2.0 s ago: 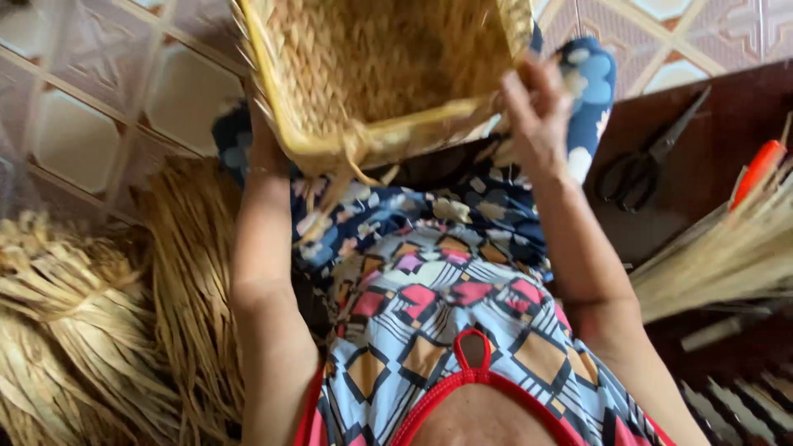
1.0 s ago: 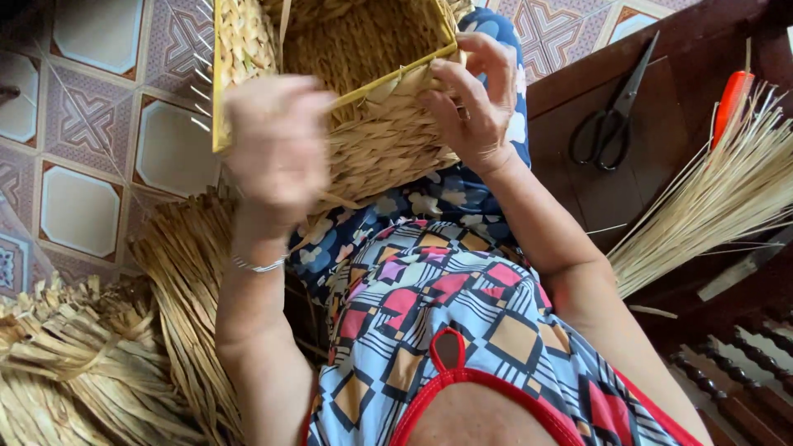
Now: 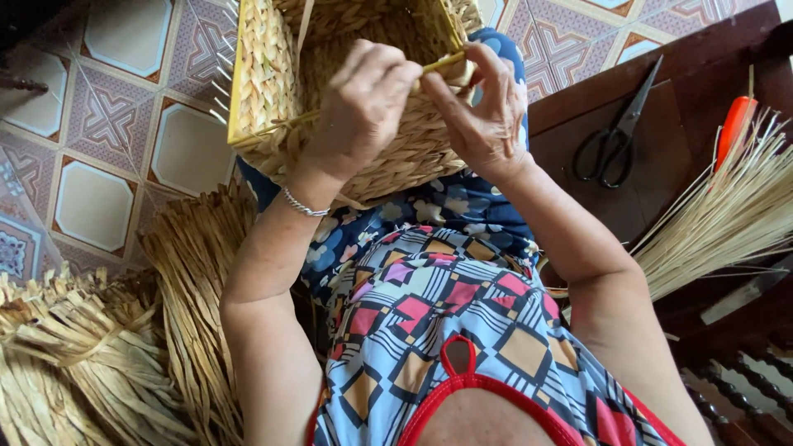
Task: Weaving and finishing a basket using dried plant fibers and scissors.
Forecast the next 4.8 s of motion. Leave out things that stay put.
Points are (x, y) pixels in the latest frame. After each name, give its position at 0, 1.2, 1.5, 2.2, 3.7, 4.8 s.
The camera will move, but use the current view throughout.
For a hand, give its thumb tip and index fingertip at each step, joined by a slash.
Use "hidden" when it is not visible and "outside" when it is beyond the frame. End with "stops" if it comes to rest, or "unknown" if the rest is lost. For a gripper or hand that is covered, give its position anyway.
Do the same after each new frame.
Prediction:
woven rectangular basket with yellow rim: (353, 89) (340, 114) (336, 113) (329, 113) (338, 109) (334, 50)
left hand: (415, 75)/(415, 68) (259, 138)/(243, 112) (270, 137)/(258, 145) (264, 140)/(255, 135) (279, 122)/(287, 115) (165, 74)/(113, 45)
right hand: (449, 101)/(428, 76) (415, 105)/(414, 94) (324, 156)/(295, 128) (315, 140)/(285, 134) (322, 145)/(288, 140) outside

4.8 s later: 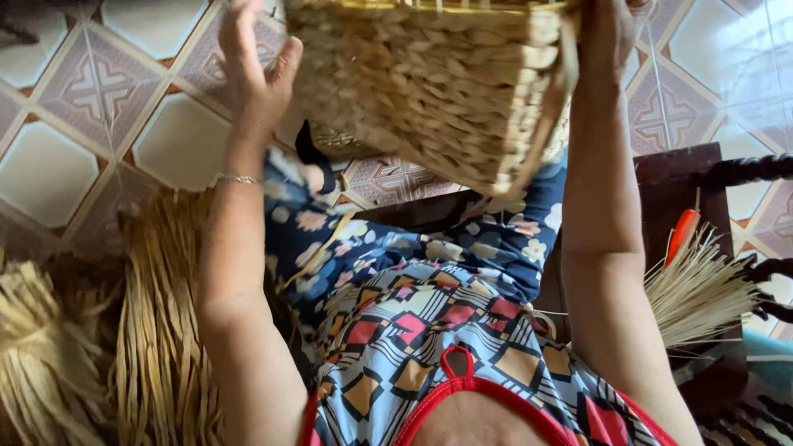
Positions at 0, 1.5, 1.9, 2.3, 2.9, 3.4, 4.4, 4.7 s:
woven rectangular basket with yellow rim: (428, 74) (406, 64) (411, 64) (404, 66) (398, 71) (409, 74) stops
left hand: (294, 44)/(259, 7) (421, 25)/(431, 9) (488, 21)/(501, 17) (470, 39)/(490, 19) (458, 57)/(477, 46) (471, 48)/(477, 27) (450, 65)/(487, 43) (463, 59)/(480, 40)
right hand: outside/(542, 22) (534, 48)/(532, 20) (532, 49)/(527, 28) (524, 73)/(513, 41) (521, 78)/(513, 43) (520, 78)/(518, 43) (513, 83)/(499, 55) (515, 75)/(500, 48)

